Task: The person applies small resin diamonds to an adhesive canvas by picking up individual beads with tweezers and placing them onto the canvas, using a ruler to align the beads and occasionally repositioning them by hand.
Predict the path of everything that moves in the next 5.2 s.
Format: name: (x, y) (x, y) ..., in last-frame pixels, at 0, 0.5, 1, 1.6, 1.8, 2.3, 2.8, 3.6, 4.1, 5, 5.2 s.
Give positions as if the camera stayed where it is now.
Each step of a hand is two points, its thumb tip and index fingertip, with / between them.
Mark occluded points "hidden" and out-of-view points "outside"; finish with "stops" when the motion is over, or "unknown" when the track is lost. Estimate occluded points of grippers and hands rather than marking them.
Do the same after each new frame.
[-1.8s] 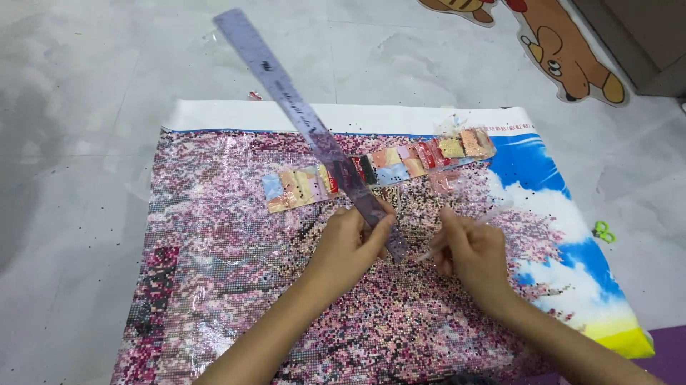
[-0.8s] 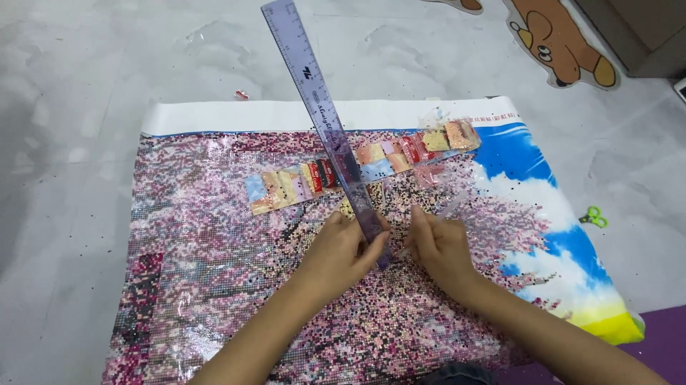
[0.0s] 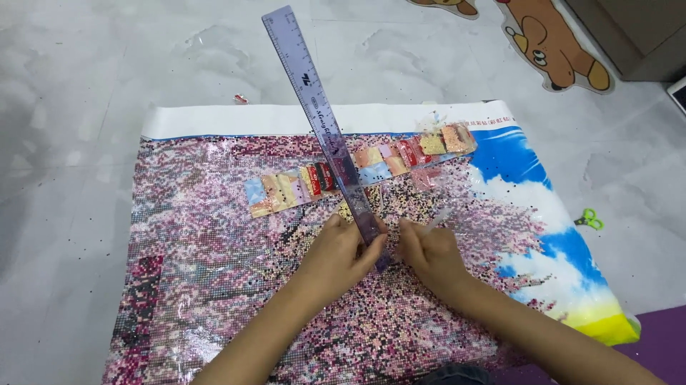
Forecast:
translucent purple ruler: (327, 130) (276, 136) (238, 137) (246, 132) (246, 131) (244, 124) (243, 122) (200, 136) (195, 137) (220, 127) (232, 121)
thin white applicator pen: (427, 229) (487, 200) (418, 221) (416, 216) (421, 210) (446, 194) (476, 174) (422, 185) (404, 176) (413, 177) (423, 176)
left hand: (375, 242)/(375, 231) (364, 215)/(370, 215) (344, 199)/(353, 200) (348, 206)/(355, 206) (349, 206)/(356, 206) (351, 205)/(357, 204) (352, 204)/(358, 202) (331, 188)/(340, 187) (332, 187)/(337, 185) (341, 193)/(339, 192) (345, 196)/(346, 196)
right hand: (402, 229)/(397, 249) (474, 182)/(443, 207) (387, 255)/(409, 174) (383, 259)/(406, 177) (385, 254)/(414, 166) (383, 236)/(421, 157) (455, 182)/(457, 145) (449, 152)/(403, 174) (390, 159)/(385, 188) (410, 155)/(392, 188) (423, 154)/(409, 179)

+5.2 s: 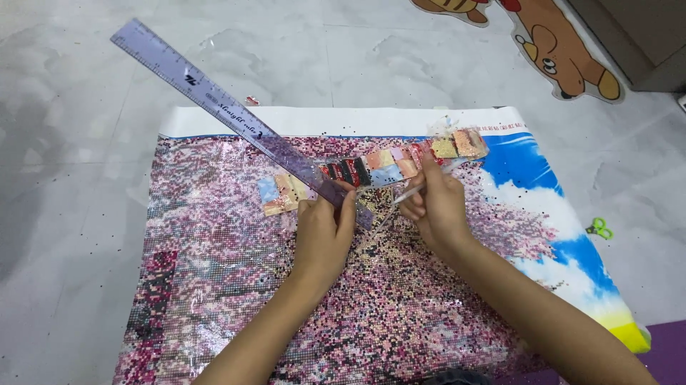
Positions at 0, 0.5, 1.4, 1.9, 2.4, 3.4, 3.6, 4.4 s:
translucent purple ruler: (244, 123) (233, 123) (221, 127) (262, 123) (317, 123) (329, 121) (326, 121) (279, 120)
thin white applicator pen: (431, 179) (458, 179) (426, 182) (427, 199) (429, 218) (429, 280) (447, 238) (426, 280)
left hand: (353, 198)/(354, 198) (352, 198)/(353, 195) (346, 194)/(347, 191) (364, 205)/(366, 202) (378, 224)/(379, 221) (383, 231)/(381, 225) (379, 230)/(379, 225) (367, 210)/(369, 204)
right hand: (430, 157)/(416, 182) (468, 155)/(440, 183) (397, 169)/(393, 206) (430, 170)/(412, 204) (420, 202)/(410, 237) (402, 259)/(412, 269) (429, 229)/(418, 254) (402, 252)/(413, 264)

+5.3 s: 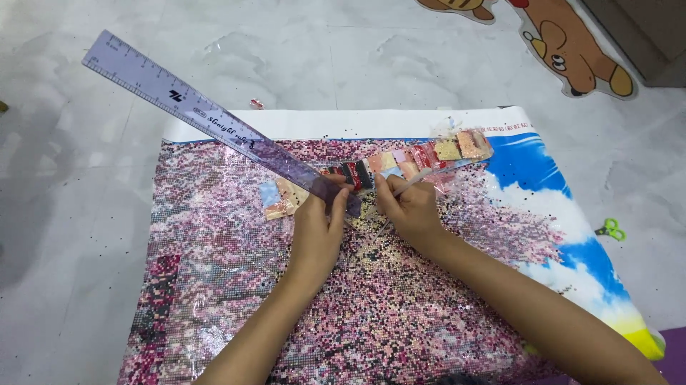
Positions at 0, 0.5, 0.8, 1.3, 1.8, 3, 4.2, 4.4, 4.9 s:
translucent purple ruler: (223, 126) (215, 131) (273, 125) (302, 120) (304, 122) (292, 122) (411, 133) (411, 139) (395, 137)
thin white applicator pen: (405, 186) (426, 182) (431, 205) (424, 218) (425, 206) (412, 202) (475, 173) (477, 171) (466, 172)
left hand: (342, 193)/(342, 183) (347, 193)/(349, 187) (363, 209)/(371, 207) (365, 219)/(369, 217) (366, 222)/(366, 220) (361, 215)/(365, 215) (379, 239)/(374, 241) stops
right hand: (374, 178)/(382, 211) (410, 168)/(397, 204) (421, 187)/(409, 220) (389, 211)/(398, 241) (389, 206)/(394, 226) (381, 202)/(386, 229) (475, 153)/(443, 177) (477, 150)/(446, 175) (480, 151)/(445, 173)

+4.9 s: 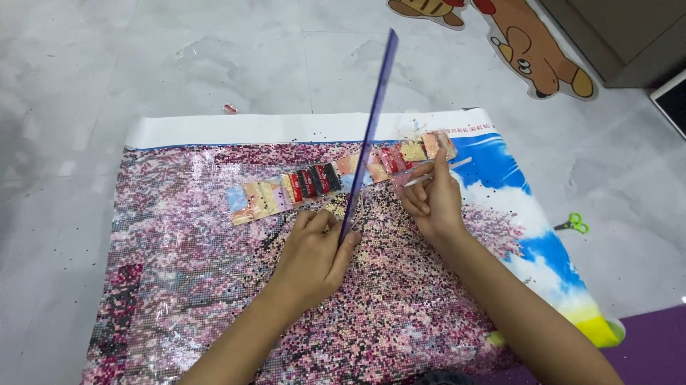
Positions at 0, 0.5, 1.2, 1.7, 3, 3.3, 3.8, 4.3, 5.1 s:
translucent purple ruler: (368, 139) (367, 141) (420, 152) (212, 111) (235, 123) stops
thin white applicator pen: (437, 172) (435, 175) (431, 175) (400, 194) (403, 196) (401, 201) (404, 194) (385, 215) (386, 204)
left hand: (352, 234)/(349, 244) (351, 236)/(352, 243) (366, 246)/(362, 234) (341, 213)/(323, 200) (327, 200)/(325, 198) stops
right hand: (450, 152)/(417, 173) (445, 154)/(414, 175) (439, 154)/(410, 175) (375, 193)/(377, 225) (379, 192)/(379, 223) (374, 194)/(376, 223) (378, 193)/(377, 223) (365, 207)/(372, 229) (366, 202)/(372, 226)

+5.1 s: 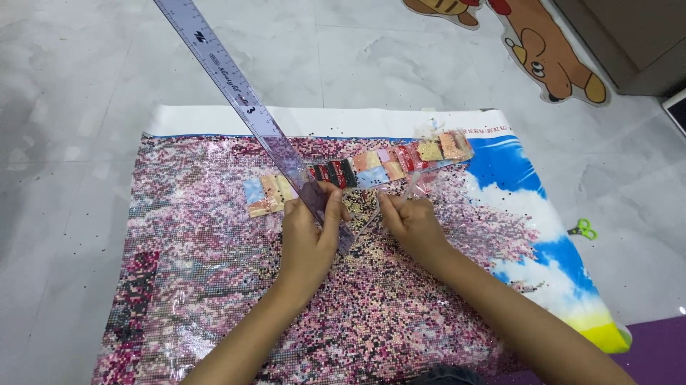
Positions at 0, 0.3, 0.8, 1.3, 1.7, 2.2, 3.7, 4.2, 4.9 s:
translucent purple ruler: (255, 115) (251, 116) (249, 129) (197, 135) (223, 128) (222, 129) (306, 123) (309, 126) (228, 127)
thin white applicator pen: (400, 204) (400, 206) (402, 204) (402, 174) (387, 193) (398, 188) (427, 234) (413, 245) (455, 198)
left hand: (338, 197)/(341, 199) (335, 196)/(339, 198) (318, 193)/(335, 202) (328, 192)/(330, 189) (333, 195)/(337, 194) (337, 197)/(339, 194) (361, 224)/(364, 223) (362, 224)/(365, 222) (342, 203)/(348, 198)
right hand: (380, 202)/(384, 226) (384, 205)/(388, 227) (388, 204)/(388, 229) (370, 170)/(377, 197) (358, 184)/(366, 214) (373, 176)/(373, 209) (393, 226)/(394, 255) (379, 234)/(389, 260) (430, 185)/(415, 209)

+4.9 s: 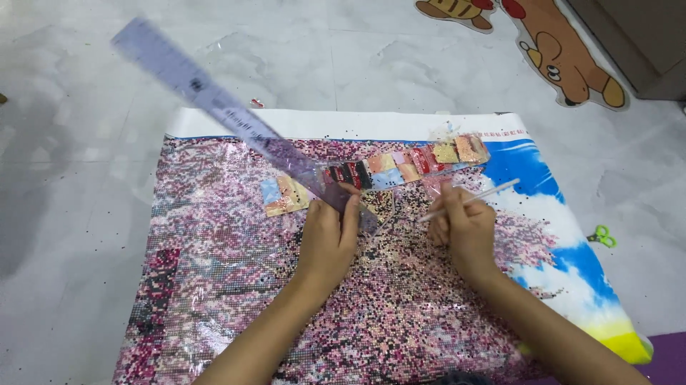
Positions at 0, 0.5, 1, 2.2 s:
translucent purple ruler: (247, 128) (230, 136) (234, 131) (240, 129)
thin white applicator pen: (469, 200) (413, 184) (402, 190) (409, 188)
left hand: (356, 203)/(362, 199) (351, 196)/(351, 194) stops
right hand: (444, 187)/(429, 211) (389, 173)/(379, 206) (376, 184)/(375, 211) (382, 181)/(374, 205)

